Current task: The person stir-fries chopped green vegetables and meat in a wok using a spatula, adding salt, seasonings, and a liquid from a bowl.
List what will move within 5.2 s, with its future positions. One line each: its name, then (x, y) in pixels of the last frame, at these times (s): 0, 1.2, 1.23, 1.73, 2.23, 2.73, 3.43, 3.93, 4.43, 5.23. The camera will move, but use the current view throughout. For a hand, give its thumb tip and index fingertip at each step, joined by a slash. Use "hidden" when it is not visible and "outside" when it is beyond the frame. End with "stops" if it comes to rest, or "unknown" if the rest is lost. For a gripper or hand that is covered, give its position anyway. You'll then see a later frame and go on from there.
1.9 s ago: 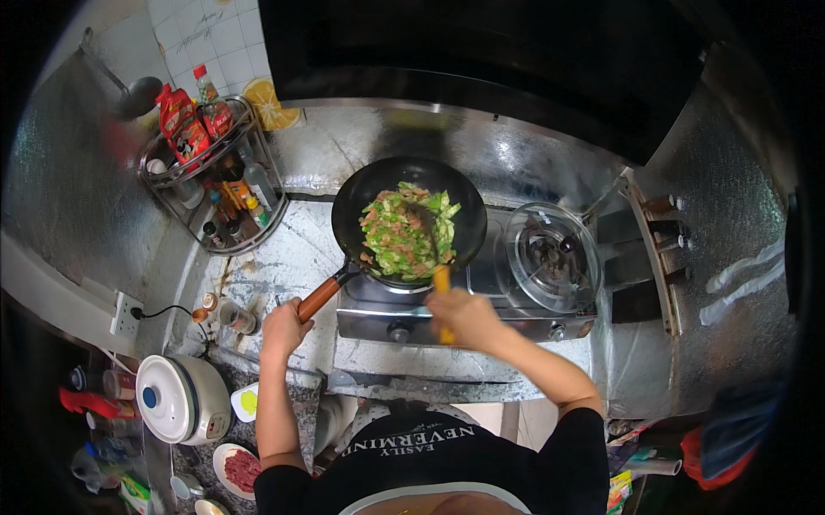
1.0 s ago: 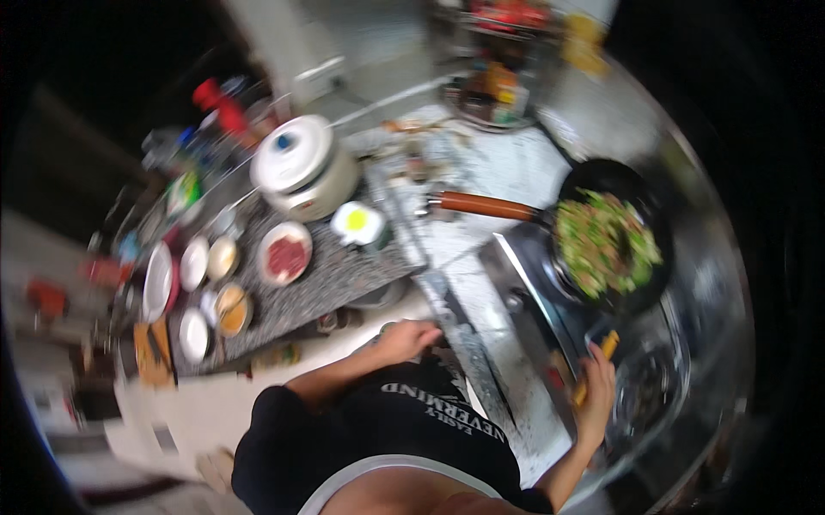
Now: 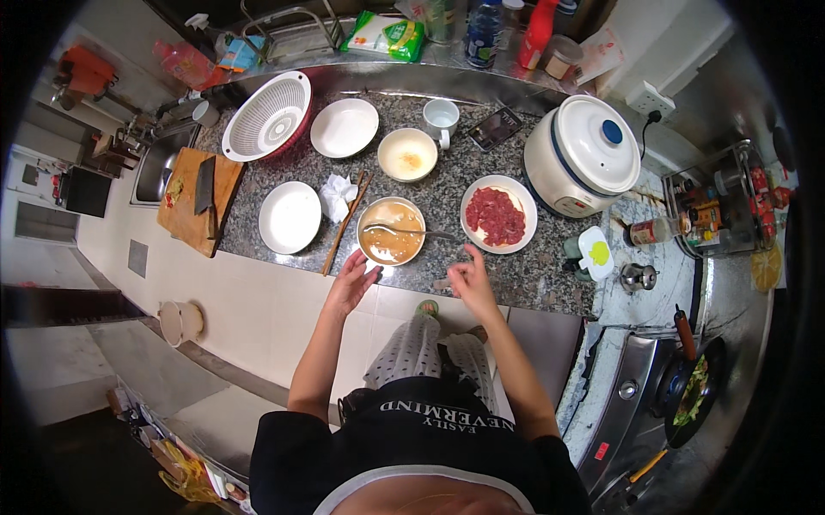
white bowl of orange-brown liquid: (392, 232) (394, 226) (394, 225) (538, 237) (702, 343) (716, 361) (720, 360) (721, 336) (721, 348) (717, 368)
metal spoon: (405, 232) (432, 239) (432, 238) (565, 264) (706, 376) (722, 399) (728, 414) (710, 405) (695, 433) (718, 415)
left hand: (364, 266)/(363, 252) (371, 250)/(370, 227) (370, 250)/(369, 227) (490, 243)/(499, 215) (686, 332)/(689, 313) (710, 348)/(708, 336) (717, 346)/(713, 336) (716, 322)/(713, 312) (716, 335)/(711, 328) (711, 357)/(710, 342)
right hand: (455, 270)/(463, 250) (487, 251)/(469, 248) (488, 251)/(469, 248) (617, 298)/(597, 287) (714, 409)/(708, 398) (719, 437)/(717, 425) (720, 451)/(720, 440) (709, 428)/(707, 420) (697, 457)/(692, 449) (714, 452)/(713, 441)

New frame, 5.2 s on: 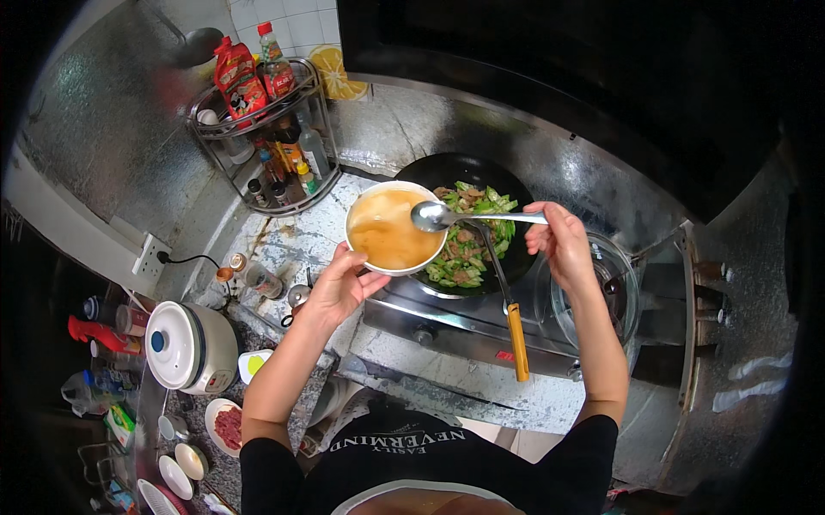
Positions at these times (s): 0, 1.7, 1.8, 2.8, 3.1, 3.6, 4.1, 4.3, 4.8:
white bowl of orange-brown liquid: (396, 228) (367, 231) (369, 230) (401, 249) (404, 252) (429, 227) (408, 238) (410, 242) (420, 253)
metal spoon: (476, 216) (489, 219) (495, 221) (441, 260) (463, 246) (511, 181) (540, 202) (550, 212) (494, 234)
left hand: (363, 256)/(359, 240) (338, 261)/(335, 244) (340, 260)/(337, 243) (373, 268)/(371, 249) (374, 272)/(370, 255) (394, 247)/(392, 234) (371, 260)/(372, 249) (372, 263)/(374, 252) (388, 266)/(385, 252)
right hand: (552, 203)/(529, 210) (550, 227)/(539, 224) (554, 225)/(542, 224) (521, 221)/(499, 231) (538, 215)/(517, 224) (567, 183)/(549, 186) (554, 212)/(548, 206) (557, 216)/(552, 211) (558, 203)/(539, 206)

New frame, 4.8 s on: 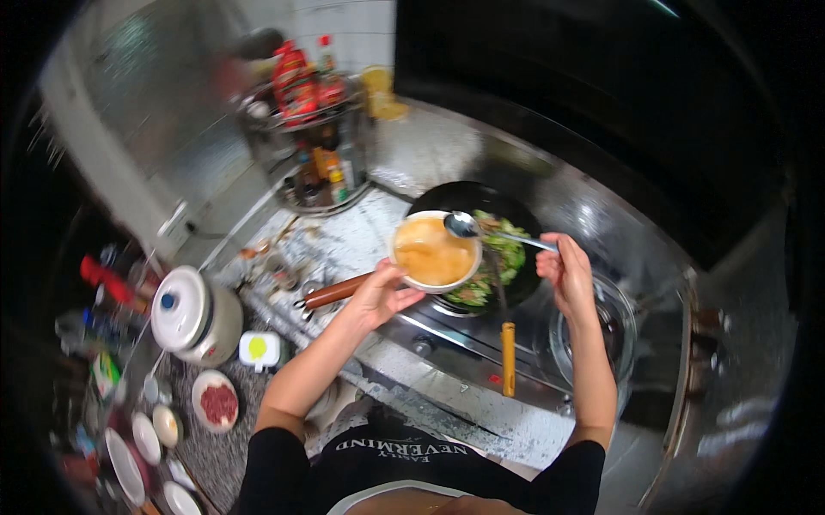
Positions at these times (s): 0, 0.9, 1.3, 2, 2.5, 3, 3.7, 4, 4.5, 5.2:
metal spatula with yellow handle: (504, 310) (504, 310) (504, 310) (511, 281) (529, 236) (519, 235) (530, 248) (545, 275) (550, 261) (524, 257)
white bowl of orange-brown liquid: (436, 251) (193, 434) (207, 466) (207, 464) (198, 462) (198, 462) hidden hidden hidden hidden
metal spoon: (498, 234) (203, 431) (212, 461) (208, 457) (197, 454) (197, 454) hidden hidden hidden hidden
left hand: (404, 270)/(404, 259) (218, 453)/(205, 432) (220, 489)/(220, 479) (215, 484)/(217, 478) (292, 406)/(306, 405) (335, 299)/(330, 273) (351, 305)/(352, 288) stops
right hand: (566, 235)/(548, 237) (337, 406)/(319, 377) (432, 341)/(432, 326) (508, 319)/(510, 310) (575, 195)/(565, 209) (546, 191)/(544, 207) (563, 211)/(557, 222) (580, 206)/(575, 224) (585, 211)/(580, 224) (582, 238)/(571, 242)

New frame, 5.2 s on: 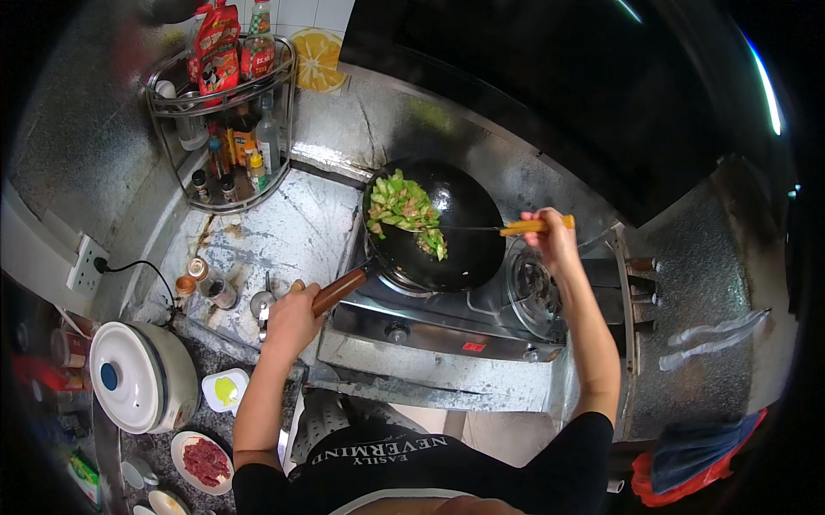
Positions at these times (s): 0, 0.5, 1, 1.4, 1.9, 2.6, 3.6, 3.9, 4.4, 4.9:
metal spatula with yellow handle: (483, 229) (453, 208) (454, 288) (522, 218) (458, 217) (513, 228) (471, 303) (472, 284) (468, 301) (479, 288)
left hand: (316, 318)/(315, 300) (314, 318)/(313, 302) (319, 317)/(317, 299) (315, 317)/(314, 300) (314, 318)/(314, 298) (311, 321)/(309, 300) (316, 318)/(314, 299) (318, 320)/(316, 301) (322, 313)/(314, 291) (229, 296)/(197, 292)
right hand: (547, 210)/(537, 215) (478, 235)/(475, 234) (482, 356)/(483, 349) (569, 197)/(561, 203) (490, 254)/(493, 255) (555, 230)/(549, 239) (517, 385)/(516, 377) (502, 345)/(500, 338) (487, 367)/(488, 360) (510, 315)/(503, 316)

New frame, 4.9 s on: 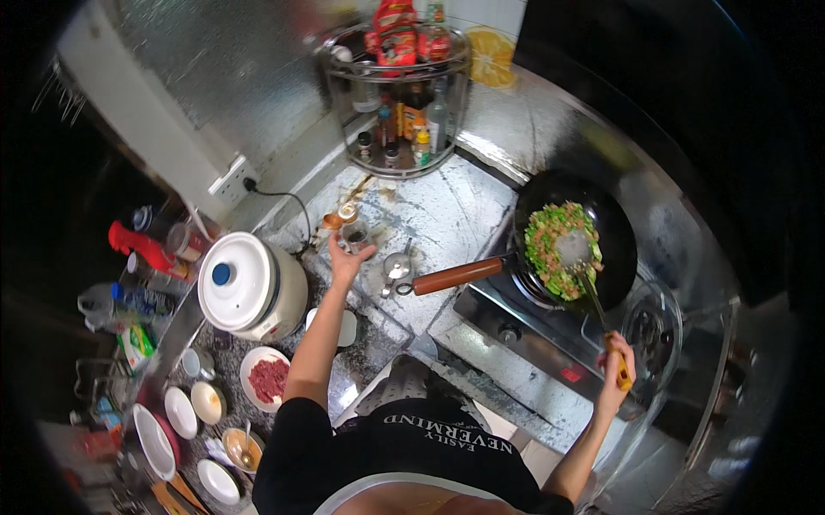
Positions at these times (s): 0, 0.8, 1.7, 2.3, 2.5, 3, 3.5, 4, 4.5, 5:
metal spatula with yellow handle: (599, 315) (633, 314) (638, 317) (637, 319) (637, 320) (634, 319) (633, 319) (632, 320) (645, 316) (659, 294)
dark sauce bottle with flip cap: (353, 232) (524, 204) (545, 210) (548, 210) (546, 212) (541, 210) (535, 207) (537, 206) (492, 185) (361, 222)
left hand: (370, 247)/(340, 234) (486, 218)/(499, 183) (499, 213)/(521, 186) (498, 209)/(519, 182) (496, 209)/(516, 181) (489, 208)/(510, 179) (482, 206)/(504, 176) (484, 208)/(503, 176) (472, 190)/(472, 156) (358, 223)/(344, 204)
right hand: (617, 350)/(610, 349) (663, 339)/(646, 345) (657, 335)/(645, 328) (656, 337)/(642, 335) (655, 337)/(643, 335) (656, 339)/(643, 343) unknown

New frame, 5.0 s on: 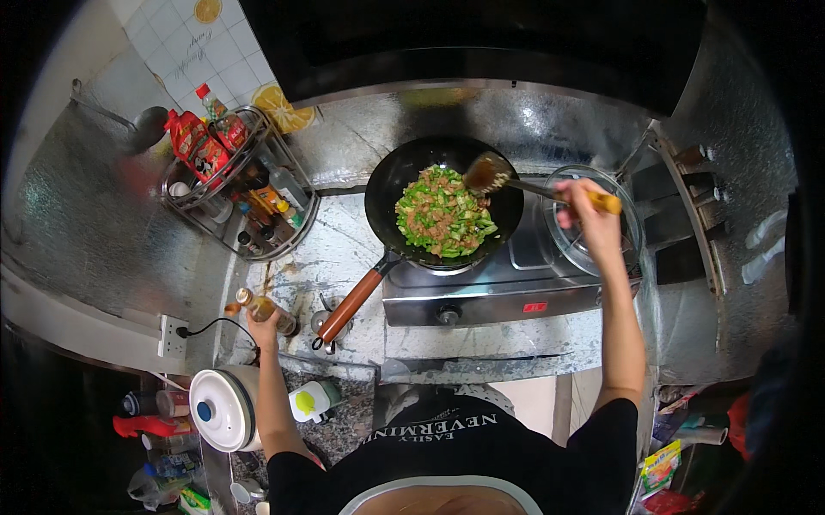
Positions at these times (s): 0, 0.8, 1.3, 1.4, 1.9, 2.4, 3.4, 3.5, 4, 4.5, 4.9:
metal spatula with yellow handle: (538, 191) (514, 179) (506, 182) (467, 176) (482, 184) (429, 206) (482, 172) (500, 167) (443, 270) (497, 175) (472, 170)
left hand: (277, 310)/(258, 303) (294, 345)/(285, 345) (350, 330)/(339, 315) stops
right hand: (577, 183)/(567, 196) (515, 109)/(518, 127) (516, 131)/(517, 148) (487, 141)/(486, 156) (519, 134)/(514, 146) (458, 240)/(453, 237) (522, 141)/(519, 146) (530, 136)/(525, 140) (497, 330)/(489, 324) (520, 159)/(520, 169) (490, 101)/(496, 125)

